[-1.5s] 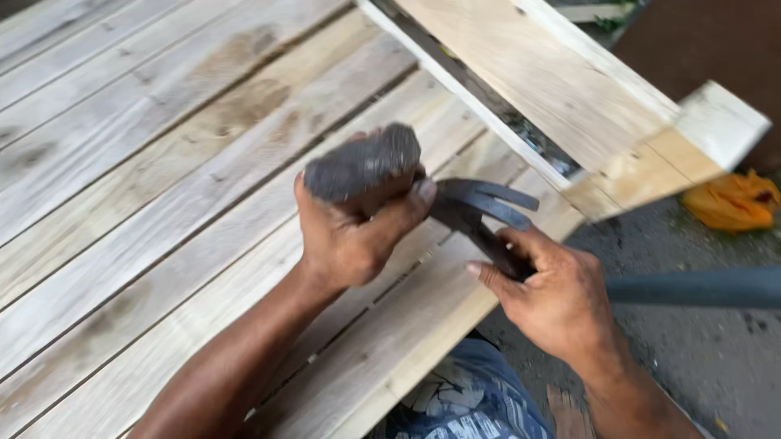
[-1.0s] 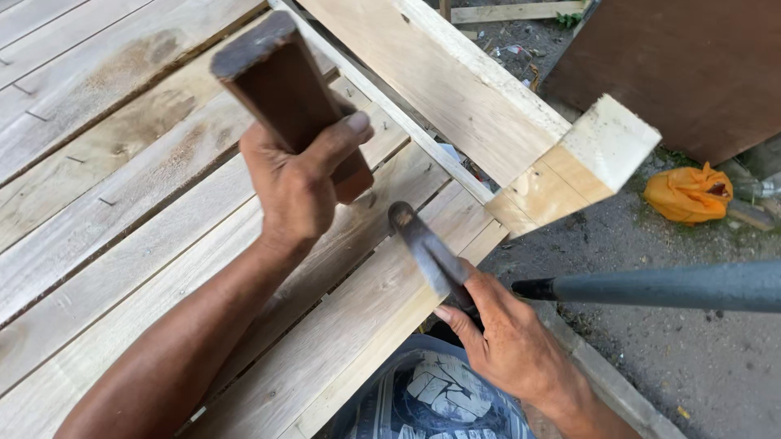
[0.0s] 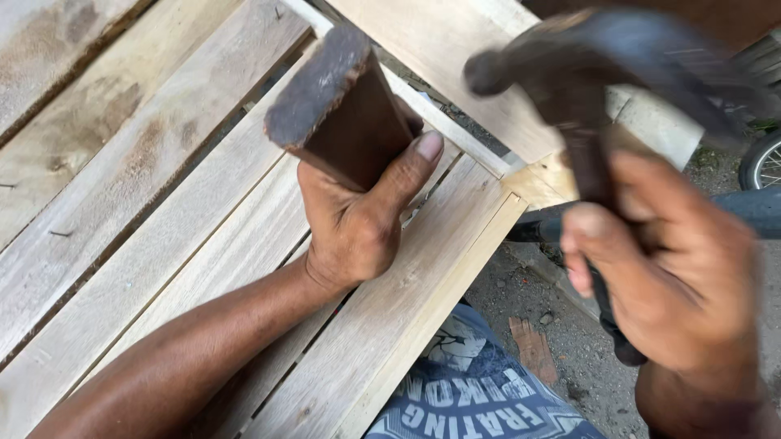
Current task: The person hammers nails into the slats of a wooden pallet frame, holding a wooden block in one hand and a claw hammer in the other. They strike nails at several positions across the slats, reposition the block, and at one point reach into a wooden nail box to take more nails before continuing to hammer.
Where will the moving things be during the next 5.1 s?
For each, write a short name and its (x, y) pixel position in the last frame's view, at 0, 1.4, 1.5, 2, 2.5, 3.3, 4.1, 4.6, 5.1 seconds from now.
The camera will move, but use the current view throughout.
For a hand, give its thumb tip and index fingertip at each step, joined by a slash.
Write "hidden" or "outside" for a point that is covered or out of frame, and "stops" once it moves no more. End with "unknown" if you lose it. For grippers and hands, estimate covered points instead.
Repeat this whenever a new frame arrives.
dark brown wooden block: (348, 122) (305, 85) (244, 40) outside outside outside outside outside outside
black claw hammer: (588, 152) (654, 125) (523, 153) (513, 160) (634, 39) (460, 97) (624, 32) (451, 94) (452, 115)
left hand: (426, 146)/(420, 152) (396, 94)/(383, 82) (351, 52)/(318, 23) outside (359, 3)/(343, 1) (343, 5)/(338, 19) (348, 26)/(343, 31) (334, 22)/(336, 21) (333, 34)/(333, 24)
right hand: (587, 226)/(574, 180) (617, 204)/(591, 185) (532, 201)/(531, 209) (508, 188)/(516, 215) (625, 80)/(553, 80) (456, 125)/(456, 139) (534, 61)/(505, 71) (462, 129)/(476, 164) (456, 139)/(455, 169)

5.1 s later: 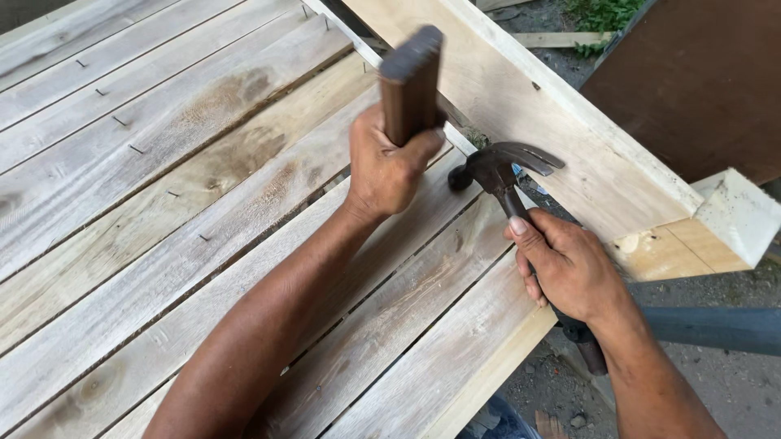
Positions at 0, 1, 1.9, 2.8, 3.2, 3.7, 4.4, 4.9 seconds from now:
dark brown wooden block: (411, 95) (429, 122) (431, 148) (387, 108) (312, 64) (333, 74) (334, 76) (340, 82)
black claw hammer: (512, 205) (484, 134) (509, 114) (475, 134) (480, 165) (484, 171) (488, 172) (491, 111)
left hand: (436, 139)/(436, 131) (462, 152)/(445, 113) (455, 179)/(442, 141) (420, 132)/(420, 108) (316, 28)/(321, 38) outside/(342, 17) outside/(347, 21) outside/(355, 22)
right hand: (515, 225)/(509, 248) (498, 158)/(488, 168) (508, 120)/(490, 136) (486, 151)/(477, 177) (479, 183)/(484, 212) (473, 189)/(486, 213) (472, 194)/(487, 213) (467, 140)/(475, 154)

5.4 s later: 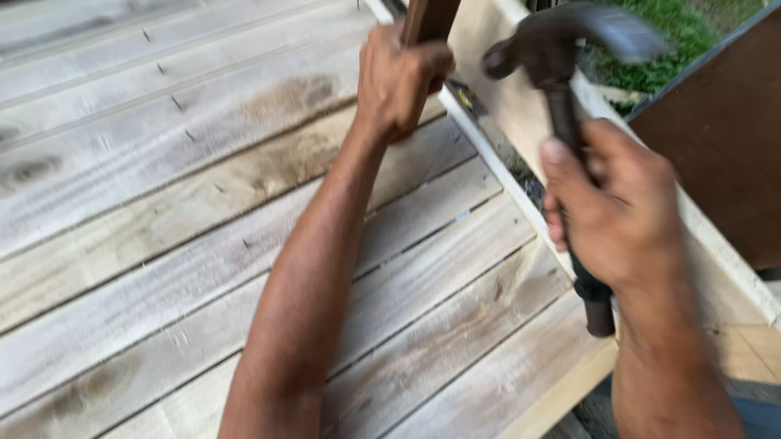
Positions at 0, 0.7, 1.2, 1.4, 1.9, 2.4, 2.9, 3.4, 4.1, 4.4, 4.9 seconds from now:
dark brown wooden block: (428, 24) (436, 35) (429, 39) (425, 39) (435, 42) (433, 105) outside (647, 134) (588, 91) (506, 42) outside
black claw hammer: (564, 119) (613, 128) (531, 126) (520, 128) (498, 186) (637, 305) outside outside outside outside outside
left hand: (439, 57)/(431, 71) (447, 76)/(441, 79) (440, 76)/(435, 84) (439, 71)/(433, 77) (454, 71)/(442, 75) (397, 4)/(410, 26) outside (633, 144)/(659, 108) (600, 83)/(588, 37) (515, 28)/outside outside
right hand: (545, 151)/(549, 165) (583, 134)/(574, 157) (509, 145)/(512, 173) (520, 151)/(516, 181) (473, 210)/(496, 223) (633, 392)/(614, 330) outside outside/(778, 107) (654, 36)/outside outside outside

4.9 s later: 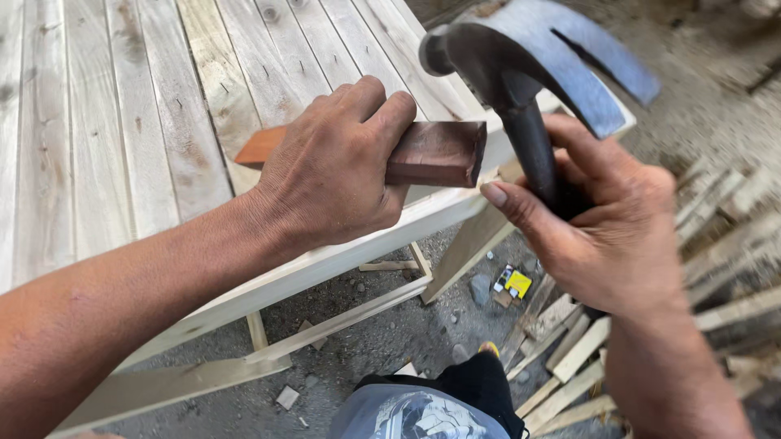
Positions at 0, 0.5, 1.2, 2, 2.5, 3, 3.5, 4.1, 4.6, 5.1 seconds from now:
dark brown wooden block: (384, 151) (478, 56) (452, 65) (478, 8) (488, 79) (426, 13) outside outside (296, 15) (363, 18)
black claw hammer: (527, 132) (574, 5) outside outside (405, 88) (372, 27) (320, 26) (317, 25) (309, 39) (312, 51)
left hand: (390, 164)/(395, 125) (468, 84)/(464, 74) (456, 92)/(450, 70) (491, 10)/(462, 5) (459, 54)/(447, 66) outside/(384, 5) outside outside outside/(299, 6) (329, 7)/(320, 8)
right hand: (485, 187)/(503, 122) (589, 65)/outside (537, 3)/outside (472, 6)/(435, 10) (434, 73)/(399, 87) (405, 19)/(366, 35) (349, 17)/(314, 27) (350, 23)/(324, 19) (335, 27)/(316, 26) (329, 36)/(295, 43)

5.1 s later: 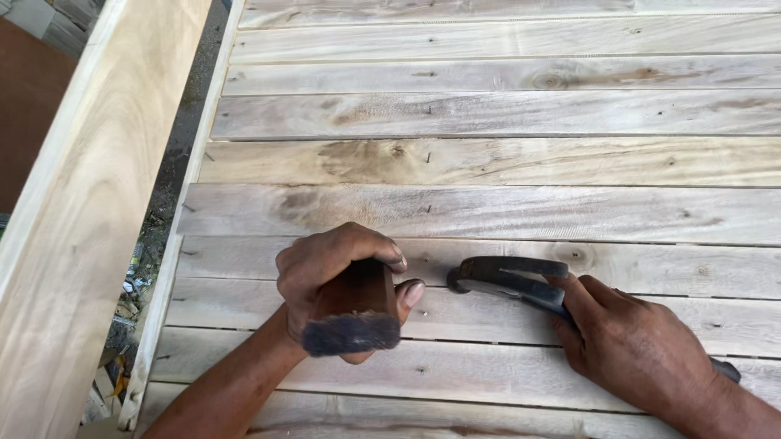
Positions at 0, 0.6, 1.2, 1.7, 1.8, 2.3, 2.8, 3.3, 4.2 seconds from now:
dark brown wooden block: (355, 307) (335, 83) (364, 89) (363, 4) outside (391, 3) (387, 9) (378, 2) (378, 14)
black claw hammer: (543, 293) (548, 294) (550, 292) (551, 295) (550, 297) (559, 182) (514, 68) (567, 76) (563, 67)
left hand: (415, 274)/(397, 254) (393, 89)/(377, 99) (417, 103)/(399, 118) (411, 13)/(393, 24) (420, 4)/(397, 13) (428, 22)/(414, 25) (423, 29)/(409, 39) (415, 17)/(409, 22) (416, 28)/(407, 29)
right hand: (560, 327)/(563, 273) (570, 330)/(578, 281) (569, 325)/(576, 294) (570, 329)/(577, 292) (574, 332)/(582, 298) (549, 203)/(562, 157) (505, 90)/(518, 68) (562, 105)/(583, 106) (536, 89)/(557, 78)

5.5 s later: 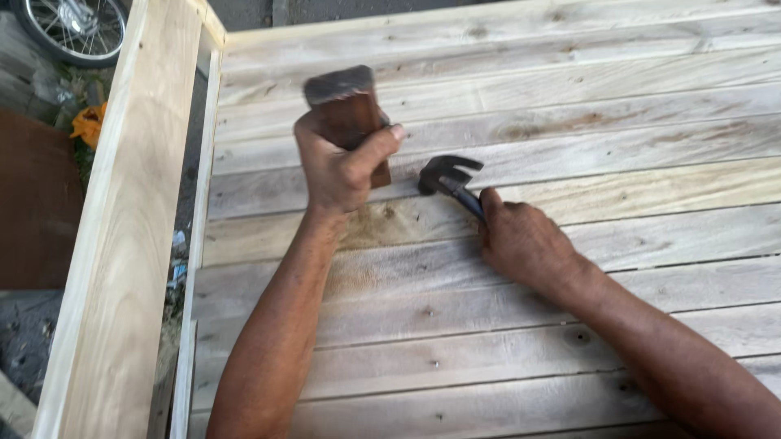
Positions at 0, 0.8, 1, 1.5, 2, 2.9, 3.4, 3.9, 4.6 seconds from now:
dark brown wooden block: (350, 119) (380, 149) (372, 149) (379, 183) (387, 154) (374, 223) (366, 239) stops
black claw hammer: (461, 195) (512, 207) (531, 188) (533, 221) (543, 185) (531, 181) (478, 230) (465, 217) (522, 185)
left hand: (389, 132)/(385, 129) (408, 154)/(405, 163) (402, 150)/(404, 158) (410, 206)/(399, 199) (411, 169)/(405, 176) (401, 226)/(398, 217) (397, 232)/(395, 219) (395, 229)/(387, 229) (395, 234)/(386, 231)
right hand: (488, 228)/(494, 213) (496, 243)/(527, 247) (510, 227)/(536, 218) (509, 254)/(526, 237) (523, 222)/(537, 204) (470, 216)/(491, 193) (490, 257)/(503, 227) (483, 247)/(492, 240) (506, 218)/(527, 222)

